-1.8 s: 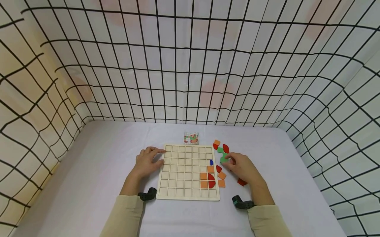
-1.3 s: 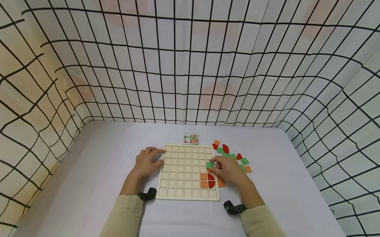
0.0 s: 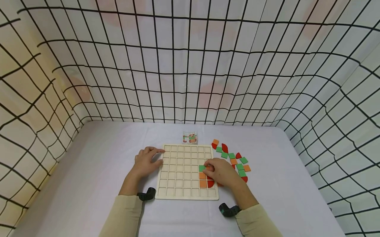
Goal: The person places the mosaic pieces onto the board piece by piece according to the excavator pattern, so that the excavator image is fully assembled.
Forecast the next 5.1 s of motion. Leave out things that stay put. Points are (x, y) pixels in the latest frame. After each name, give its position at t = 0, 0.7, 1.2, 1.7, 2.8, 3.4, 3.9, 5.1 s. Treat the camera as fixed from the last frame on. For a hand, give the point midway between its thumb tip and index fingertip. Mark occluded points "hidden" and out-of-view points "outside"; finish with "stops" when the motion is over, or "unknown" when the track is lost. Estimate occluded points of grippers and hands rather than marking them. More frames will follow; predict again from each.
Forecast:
green square tile: (240, 167) (240, 167) (240, 167) (240, 167) (237, 163) (221, 160) (207, 161) (202, 161)
right hand: (206, 170) (215, 165) (232, 159) (243, 164) (241, 165) (224, 162) (210, 162) (207, 164)

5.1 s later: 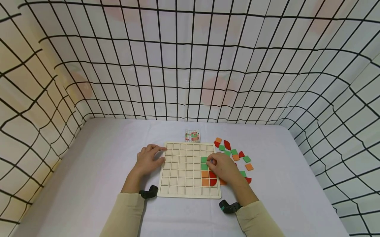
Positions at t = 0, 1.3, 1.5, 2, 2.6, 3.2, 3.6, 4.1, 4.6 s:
red quarter-circle tile: (241, 155) (241, 155) (241, 155) (241, 155) (242, 155) (233, 152) (225, 152) (217, 153) (206, 153)
right hand: (210, 163) (237, 154) (244, 155) (243, 154) (244, 157) (235, 154) (228, 154) (220, 156) (207, 156)

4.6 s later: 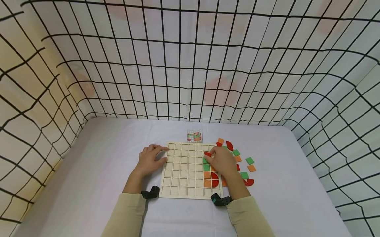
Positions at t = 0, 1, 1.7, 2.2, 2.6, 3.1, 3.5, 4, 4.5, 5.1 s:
orange square tile: (238, 159) (238, 159) (238, 159) (238, 159) (238, 159) (238, 159) (237, 159) (237, 159) (232, 156) (221, 155)
right hand: (210, 156) (211, 156) (209, 155) (213, 154) (230, 156) (241, 159) (241, 160) (241, 161) (235, 158) (225, 156)

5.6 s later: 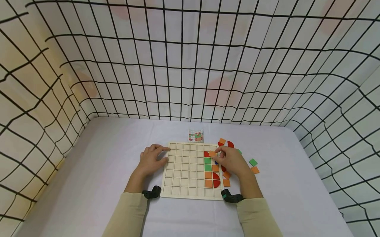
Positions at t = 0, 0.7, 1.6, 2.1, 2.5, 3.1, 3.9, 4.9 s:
orange square tile: (213, 154) (202, 154) stops
red quarter-circle tile: (238, 168) (238, 168) (238, 168) (238, 168) (238, 168) (234, 165) (225, 163) (202, 161)
right hand: (216, 155) (205, 154) (222, 153) (238, 165) (242, 168) (238, 166) (230, 164) (206, 161)

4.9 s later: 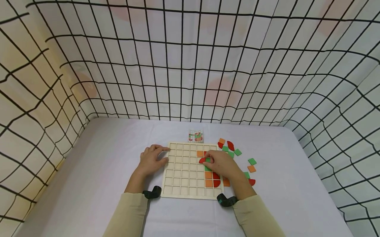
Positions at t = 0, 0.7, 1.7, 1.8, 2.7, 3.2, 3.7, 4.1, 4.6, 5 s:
green square tile: (231, 155) (231, 155) (231, 155) (231, 155) (230, 156) (230, 157) (228, 157) (223, 158) (212, 163) (204, 168)
right hand: (206, 161) (204, 161) (226, 155) (229, 154) (234, 158) (232, 156) (232, 159) (228, 159) (216, 164) (208, 169)

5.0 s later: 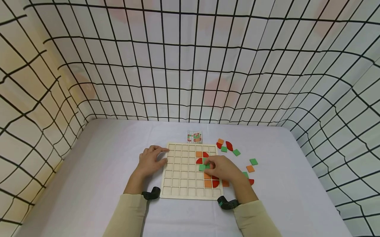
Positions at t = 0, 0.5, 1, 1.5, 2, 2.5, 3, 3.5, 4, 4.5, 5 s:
orange square tile: (226, 175) (226, 175) (226, 175) (226, 175) (225, 175) (226, 166) (226, 164) (209, 168) (201, 175) stops
red quarter-circle tile: (223, 168) (223, 168) (223, 168) (223, 168) (223, 168) (222, 162) (222, 159) (222, 159) (222, 159) (222, 159) hidden
right hand: (207, 169) (204, 169) (204, 169) (221, 160) (228, 173) (229, 167) (229, 166) (213, 170) (205, 176) (204, 176) (209, 171)

